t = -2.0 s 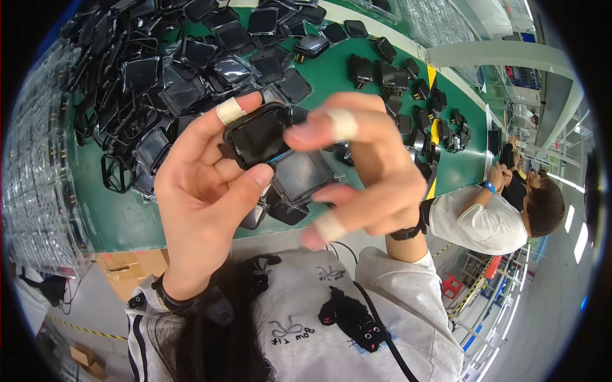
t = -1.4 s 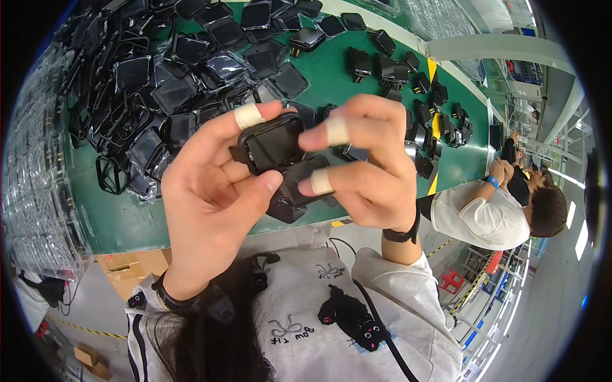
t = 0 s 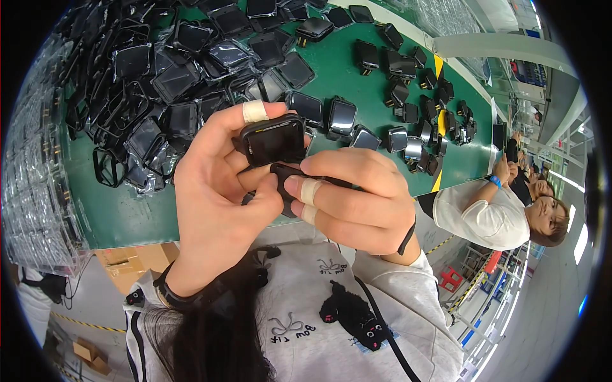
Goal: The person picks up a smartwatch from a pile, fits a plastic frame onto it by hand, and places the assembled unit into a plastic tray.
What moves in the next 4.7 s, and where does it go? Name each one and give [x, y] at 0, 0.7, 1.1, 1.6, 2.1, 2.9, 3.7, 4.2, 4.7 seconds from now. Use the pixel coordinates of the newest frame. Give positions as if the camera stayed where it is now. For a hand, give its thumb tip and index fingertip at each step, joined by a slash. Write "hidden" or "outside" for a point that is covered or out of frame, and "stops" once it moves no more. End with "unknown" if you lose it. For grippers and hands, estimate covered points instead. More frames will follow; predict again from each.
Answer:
black smartwatch body: [274, 141] [267, 139] [277, 140] [279, 153] [293, 174] [333, 164] [310, 181] [332, 182] [353, 139]
dark square watch cover frame: [296, 183] [293, 185] [296, 147] [283, 151] [293, 172] [337, 163] [313, 180] hidden hidden
bunch of black smartwatches: [284, 200] [284, 200] [284, 200] [284, 200] [284, 200] hidden hidden [289, 184] [290, 192]
left hand: [270, 183]/[273, 103] [263, 172]/[264, 104] [265, 174]/[263, 103] [284, 185]/[274, 115] [273, 178]/[274, 152] [319, 179]/[317, 159] [298, 195]/[290, 169] [309, 205]/[289, 163] [302, 202]/[293, 175]
right hand: [301, 203]/[309, 202] [298, 200]/[302, 199] [305, 170]/[318, 135] [294, 168]/[302, 128] [293, 193]/[310, 160] [337, 175]/[353, 155] [331, 177]/[345, 147] [328, 198]/[334, 165] [349, 144]/[358, 113]

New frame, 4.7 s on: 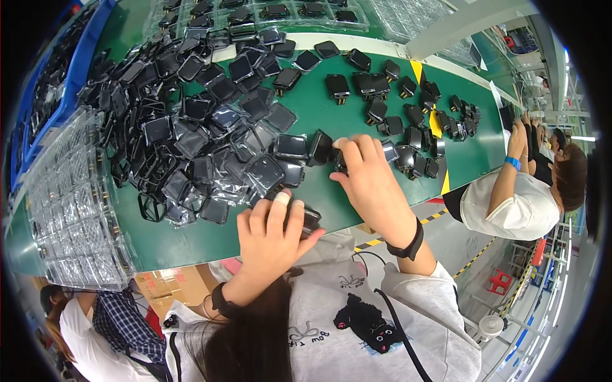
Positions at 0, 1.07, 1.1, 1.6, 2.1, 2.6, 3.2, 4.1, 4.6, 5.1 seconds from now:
black smartwatch body: [342, 162] [295, 147] [293, 143] [292, 145] [64, 168] [40, 185] hidden hidden hidden hidden
bunch of black smartwatches: [295, 216] [270, 197] [271, 196] [247, 214] [59, 267] [46, 228] [40, 231] [46, 264] stops
left hand: [311, 225]/[296, 202] [291, 204]/[277, 187] [292, 204]/[278, 188] [273, 217]/[249, 198] [76, 245]/[59, 249] [60, 221]/[49, 221] [52, 222]/[47, 222] [55, 240]/[35, 236] [46, 264]/[38, 252] [100, 279]/[99, 269]
right hand: [341, 168]/[339, 139] [295, 154]/[281, 126] [295, 155]/[281, 127] [302, 161]/[278, 133] [79, 179]/[52, 167] [46, 189]/[36, 181] [40, 197]/[35, 180] unknown

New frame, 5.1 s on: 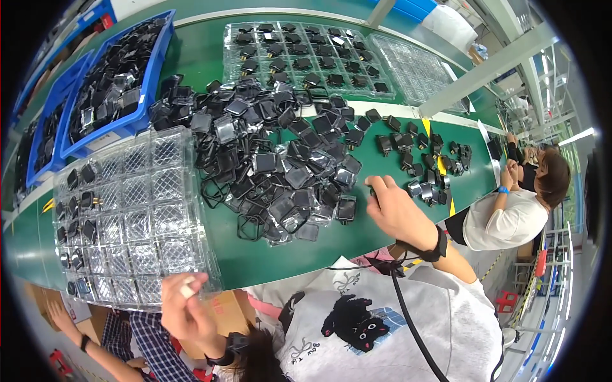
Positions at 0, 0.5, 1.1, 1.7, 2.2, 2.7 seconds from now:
black smartwatch: [374, 193] [359, 201] [179, 162] [68, 179] [57, 174] [71, 176]
left hand: [192, 290]/[193, 279] [217, 271]/[221, 266] [160, 318]/[169, 332] [174, 333]/[184, 345] [263, 308]/[267, 316] [274, 292]/[276, 297]
right hand: [368, 211]/[369, 188] [360, 214]/[358, 189] [182, 183]/[151, 168] [76, 183]/[67, 171] [63, 179]/[60, 165] [93, 253]/[93, 241]

